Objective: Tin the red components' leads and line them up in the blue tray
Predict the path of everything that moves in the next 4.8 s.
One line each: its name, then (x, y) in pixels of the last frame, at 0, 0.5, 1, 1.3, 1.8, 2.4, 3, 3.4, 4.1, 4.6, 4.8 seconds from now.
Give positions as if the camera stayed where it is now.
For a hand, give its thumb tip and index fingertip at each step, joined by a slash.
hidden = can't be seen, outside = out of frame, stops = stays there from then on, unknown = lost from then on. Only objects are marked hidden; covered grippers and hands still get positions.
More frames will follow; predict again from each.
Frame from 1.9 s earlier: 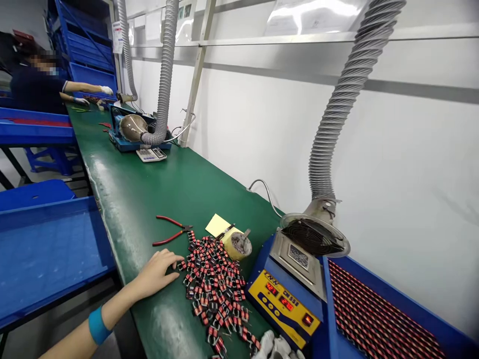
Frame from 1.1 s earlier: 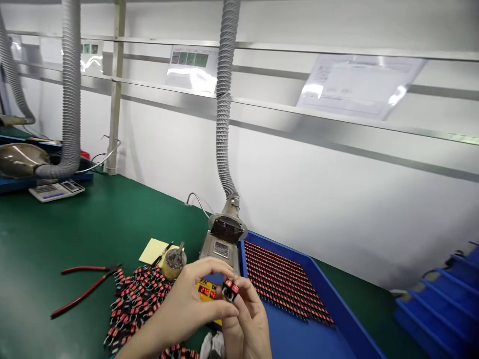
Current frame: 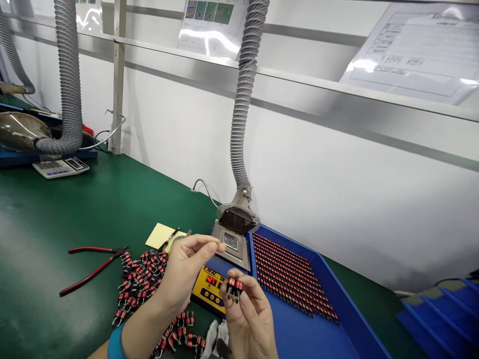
red and black coil component: (234, 288) (246, 306) (243, 304) (243, 310) (245, 310) (227, 296) (225, 295) (226, 295) (224, 295) (224, 293) (227, 297)
left hand: (223, 245)/(223, 244) (255, 324)/(258, 267) (253, 328)/(257, 272) (255, 335)/(263, 280) (256, 326)/(264, 285) (249, 298)/(249, 312) (245, 292)/(243, 309) (247, 292)/(243, 310) (246, 296)/(244, 313) (246, 296)/(245, 314) (247, 295)/(247, 317)
right hand: (240, 290)/(240, 281) (262, 298)/(248, 293) (266, 303)/(254, 299) (256, 299)/(249, 304) (261, 298)/(257, 314) (250, 304)/(250, 312) (248, 298)/(245, 309) (251, 300)/(246, 311) (252, 296)/(247, 310) (250, 298)/(244, 308) (268, 296)/(259, 312)

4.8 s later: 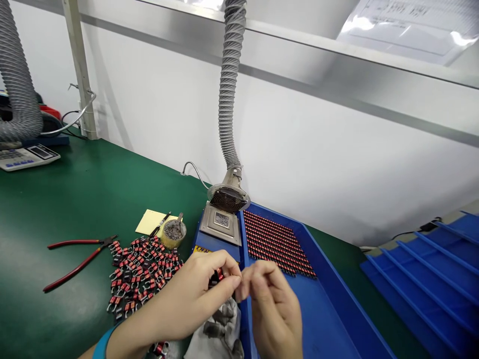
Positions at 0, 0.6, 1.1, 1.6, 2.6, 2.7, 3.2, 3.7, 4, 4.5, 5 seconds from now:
red and black coil component: (217, 276) (214, 273) (213, 271) (215, 273) (212, 270) (211, 270) (210, 266) (212, 271) (217, 277) (217, 281) (220, 286)
left hand: (238, 272)/(238, 293) (237, 267)/(233, 284) (236, 267)/(234, 284) (236, 270)/(235, 288) (235, 264)/(234, 281) (235, 265)/(233, 280) (235, 262)/(231, 277) (238, 269)/(234, 283) (241, 276)/(238, 292) (238, 275)/(240, 292) (238, 279)/(244, 295)
right hand: (258, 270)/(250, 286) (243, 277)/(242, 268) (243, 274)/(237, 279) (252, 275)/(244, 273) (241, 278)/(246, 263) (241, 277)/(242, 268) (228, 296)/(222, 306) (242, 287)/(243, 278) (248, 281)/(242, 290) (246, 284)/(237, 280) (248, 286)/(244, 278)

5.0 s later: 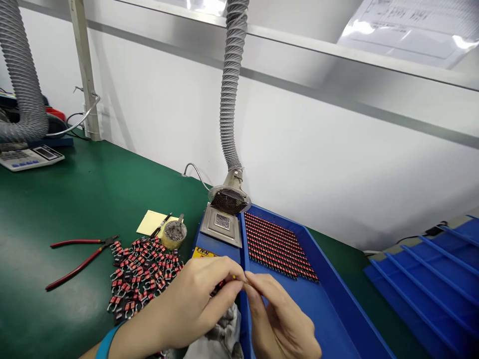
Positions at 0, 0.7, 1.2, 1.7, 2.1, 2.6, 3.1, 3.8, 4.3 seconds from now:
left hand: (238, 279)/(244, 295) (239, 277)/(244, 289) (242, 280)/(245, 294) (241, 280)/(245, 294) (244, 287)/(248, 303) (243, 287)/(243, 302) (243, 284)/(245, 300) (243, 288)/(246, 304) (240, 281)/(244, 287)
right hand: (248, 286)/(244, 278) (250, 287)/(249, 280) (268, 288)/(260, 297) (276, 282)/(258, 304) (264, 279)/(254, 317) (265, 278)/(257, 319) (265, 275)/(256, 320) (252, 293)/(251, 289) (282, 282)/(279, 298)

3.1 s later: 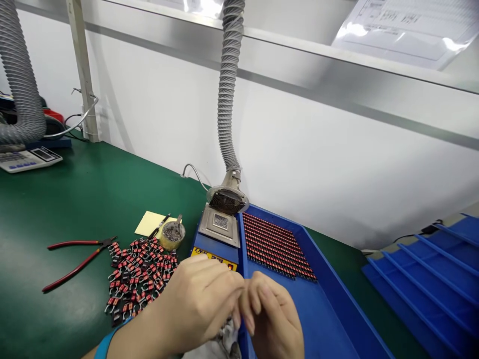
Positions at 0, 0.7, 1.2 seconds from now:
red and black coil component: hidden (216, 293) (215, 278)
left hand: (238, 283)/(241, 298) (238, 287)/(242, 303) (235, 280)/(239, 286)
right hand: (260, 274)/(251, 318) (247, 291)/(246, 288) (277, 281)/(274, 296)

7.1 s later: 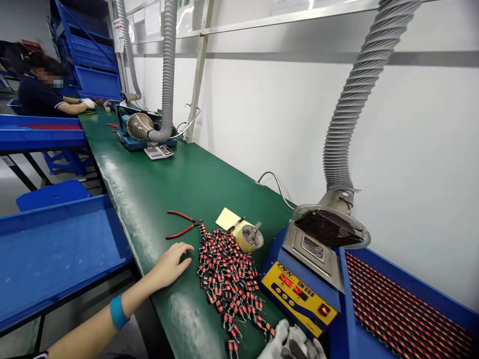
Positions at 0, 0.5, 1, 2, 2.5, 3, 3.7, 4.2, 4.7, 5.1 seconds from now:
red and black coil component: hidden hidden (289, 272) (347, 298) (354, 295) (356, 329) (343, 312) (344, 325) (347, 317) (332, 302)
left hand: (191, 258)/(195, 254) (202, 256)/(204, 249) (285, 278)/(287, 266) (367, 270)/(351, 282) (396, 320)/(376, 274) outside/(384, 300) (370, 358)/(376, 293) outside/(384, 302) (363, 352)/(375, 296) (373, 324)/(385, 319)

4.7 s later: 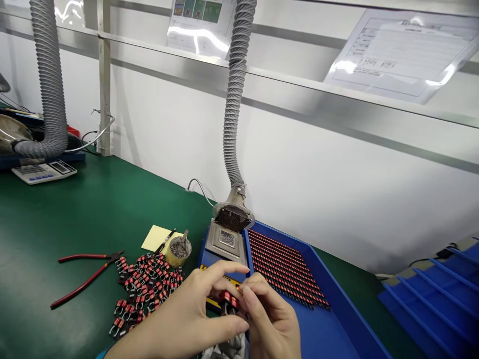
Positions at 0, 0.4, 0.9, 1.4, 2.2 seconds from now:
red and black coil component: (230, 301) (220, 293) (213, 291) (212, 293) (213, 296)
left hand: (239, 327)/(245, 270) (240, 298)/(249, 287) (239, 288)/(237, 305) (237, 291)/(235, 308) (237, 291)/(238, 309)
right hand: (246, 287)/(241, 303) (247, 290)/(243, 297) (240, 291)/(241, 296) (240, 295)/(240, 300) (253, 307)/(254, 296)

